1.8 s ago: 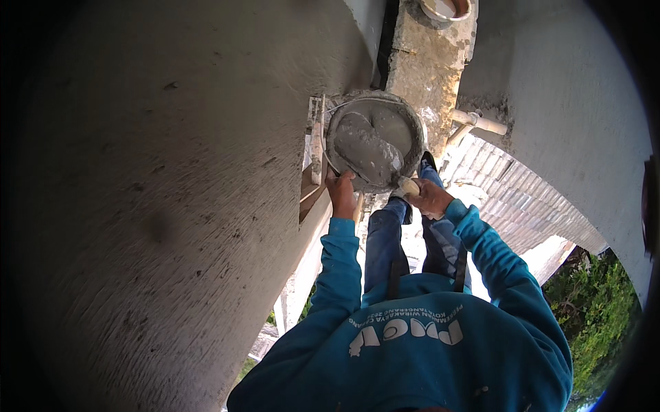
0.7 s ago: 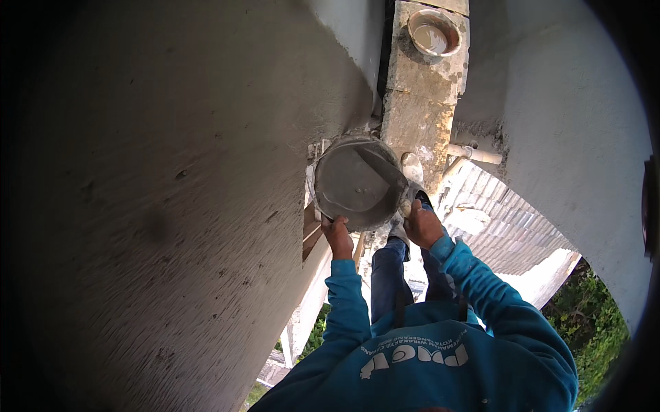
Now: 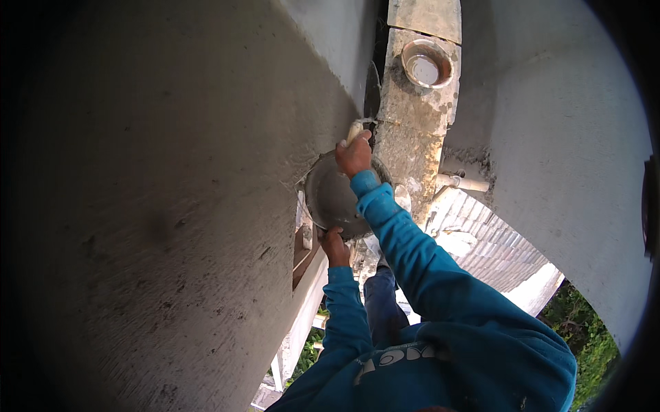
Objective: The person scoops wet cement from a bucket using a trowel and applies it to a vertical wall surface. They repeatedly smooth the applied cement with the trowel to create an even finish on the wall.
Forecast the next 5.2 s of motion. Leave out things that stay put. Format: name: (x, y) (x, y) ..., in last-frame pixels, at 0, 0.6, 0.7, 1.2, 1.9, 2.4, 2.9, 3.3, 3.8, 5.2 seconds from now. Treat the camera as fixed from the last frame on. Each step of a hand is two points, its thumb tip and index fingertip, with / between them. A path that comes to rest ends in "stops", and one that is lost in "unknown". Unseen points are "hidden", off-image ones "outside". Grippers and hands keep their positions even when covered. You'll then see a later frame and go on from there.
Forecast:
cement bucket: (338, 196) (351, 207) (355, 204) (342, 208) (356, 230) (343, 235) (344, 240) (352, 225) (340, 219) (329, 262)
wooden-handled trowel: (366, 115) (383, 201) (368, 203) (381, 173) (387, 225) (376, 242) (365, 190) (358, 236) (318, 156) (285, 203)
left hand: (338, 231)/(326, 218) (339, 241)/(327, 223) (340, 240)/(329, 221) (342, 243)/(325, 225) (342, 261)/(331, 244) (334, 267)/(321, 250) (336, 271)/(325, 258) (341, 258)/(327, 245) (341, 249)/(328, 235) (327, 282)/(313, 268)
right hand: (336, 144)/(360, 135) (396, 244)/(404, 230) (387, 244)/(392, 231) (361, 213)/(369, 205) (399, 264)/(405, 252) (374, 291)/(377, 275) (366, 275)/(370, 252) (383, 271)/(386, 262) (301, 198)/(311, 186) (288, 245)/(300, 232)

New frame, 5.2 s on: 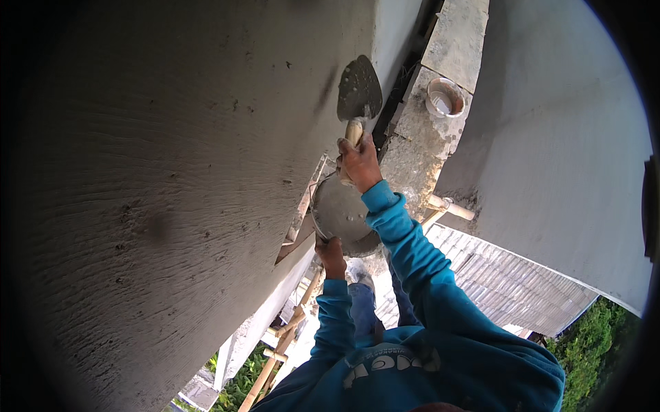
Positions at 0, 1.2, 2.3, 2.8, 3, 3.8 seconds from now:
cement bucket: (343, 214) (330, 240) (328, 231) (314, 241) (324, 241) (321, 240)
wooden-handled trowel: (359, 107) (362, 169) (395, 235) (352, 179) (351, 249) (538, 161)
left hand: (336, 234)/(323, 219) (317, 266)/(307, 248) (311, 258)/(298, 238) (304, 272)/(293, 253) (308, 267)/(298, 248) (307, 268)/(293, 249)
right hand: (342, 146)/(354, 142) (331, 202)/(342, 198) (379, 290)/(383, 271) (328, 258)/(339, 233) (364, 296)/(370, 280) (453, 177)/(488, 161)

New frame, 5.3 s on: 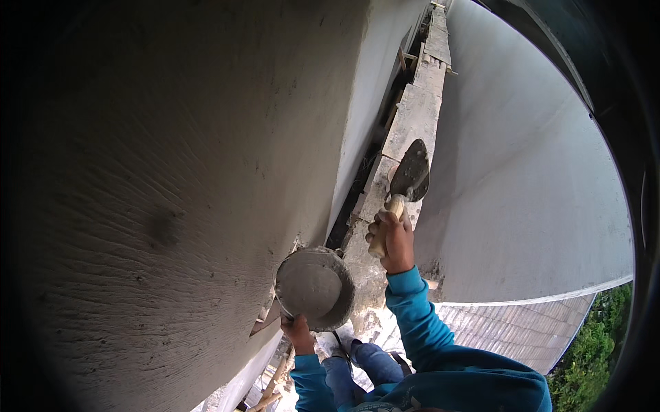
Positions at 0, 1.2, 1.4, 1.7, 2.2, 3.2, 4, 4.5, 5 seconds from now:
cement bucket: (315, 288) (314, 279) (312, 283) (314, 292) (304, 301) (303, 316) (305, 316) (295, 332) (289, 347)
wooden-handled trowel: (406, 188) (347, 280) (378, 174) (378, 3) (347, 287) (296, 145) (314, 336) (426, 202) (329, 296)
left hand: (298, 317)/(287, 303) (305, 306)/(291, 293) (299, 308)/(291, 298) (304, 316)/(293, 306) (301, 322)/(290, 311) (295, 335)/(287, 325) (290, 342)/(278, 326) (283, 357)/(271, 341) (279, 368)/(267, 354)
right hand: (377, 214)/(379, 209) (371, 316)/(361, 314) (378, 206)/(367, 197) (355, 29)/(360, 24) (375, 315)/(377, 304) (291, 191)/(298, 187) (341, 363)/(339, 360) (379, 224)/(395, 210) (318, 359)/(328, 333)

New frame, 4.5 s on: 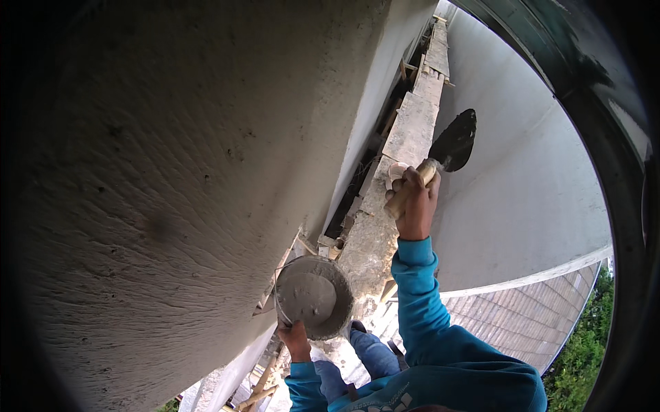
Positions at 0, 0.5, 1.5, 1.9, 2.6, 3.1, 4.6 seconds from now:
cement bucket: (313, 298) (306, 312) (300, 316) (295, 320) (302, 312) (286, 328) (280, 329)
wooden-handled trowel: (443, 157) (360, 242) (363, 267) (342, 299) (356, 312) (350, 241) (319, 273)
left hand: (300, 322)/(288, 307) (295, 334)/(284, 319) (286, 336)/(278, 319) (280, 342)/(273, 326) (282, 333)/(278, 318) (270, 348)/(263, 335) (272, 351)/(264, 336)
right hand: (409, 171)/(420, 165) (347, 305)/(356, 281) (339, 287)/(348, 285) (346, 337)/(349, 324) (350, 346)/(351, 338) (322, 272)/(328, 266) (310, 331)/(315, 309)

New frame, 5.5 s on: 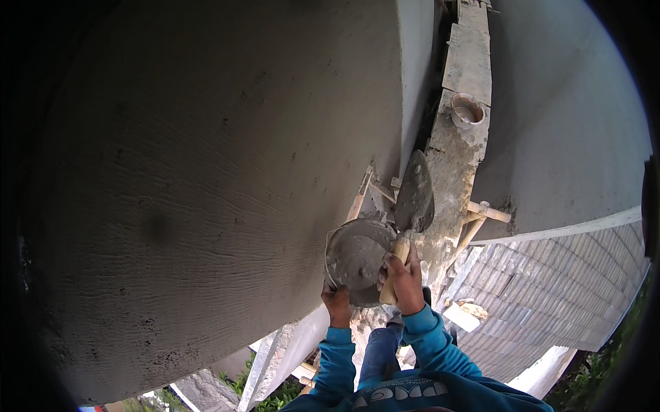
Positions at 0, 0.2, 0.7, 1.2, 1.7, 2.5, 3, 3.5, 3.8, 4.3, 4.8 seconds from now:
cement bucket: (360, 262) (350, 275) (365, 268) (362, 253) (355, 286) (376, 280) (375, 271) (357, 288) (361, 282) (375, 256) (355, 286)
wooden-handled trowel: (411, 214) (356, 68) (393, 274) (388, 267) (501, 69) (397, 278) (435, 267) (393, 182) (398, 269) (396, 272) (387, 168)
left hand: (348, 285)/(340, 270) (348, 295)/(341, 280) (349, 288)/(340, 275) (346, 279)/(342, 268) (337, 313)/(331, 302) (360, 306)/(353, 292) (355, 296)/(348, 282) (342, 309)/(338, 301) (347, 306)/(342, 296) (352, 282)/(345, 271) (344, 304)/(337, 294)
right hand: (390, 253)/(396, 240) (316, 130)/(336, 123) (410, 315)/(414, 296) (412, 302)/(405, 296) (408, 81)/(441, 76) (407, 318)/(410, 301) (439, 310)/(436, 302) (377, 216)/(391, 205) (417, 301)/(416, 284) (414, 307)/(409, 301) (364, 212)/(377, 203)

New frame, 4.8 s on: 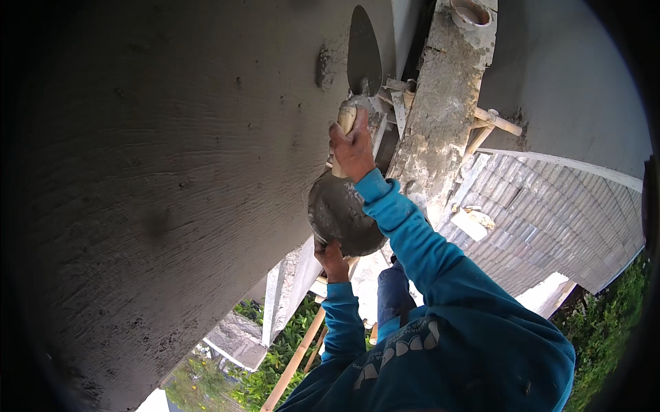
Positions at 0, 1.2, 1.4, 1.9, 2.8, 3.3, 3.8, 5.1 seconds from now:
cement bucket: (344, 214) (338, 208) (335, 229) (341, 228) (335, 234) (333, 238) (341, 209) (355, 229)
wooden-handled trowel: (361, 78) (486, 148) (490, 127) (378, 226) (512, 94) (365, 234) (354, 239) (377, 226)
left hand: (335, 237)/(326, 226) (321, 240)/(316, 228) (317, 261)/(313, 251) (325, 260)/(319, 249) (320, 265)/(316, 259) (321, 266)/(315, 257) (320, 237)/(315, 225) (336, 256)/(331, 244)
right hand: (338, 134)/(355, 120) (444, 214)/(451, 186) (409, 135)/(437, 124) (393, 263)/(394, 239) (396, 93)/(440, 85) (387, 271)/(387, 248) (378, 270)/(374, 266) (386, 262)/(388, 246)

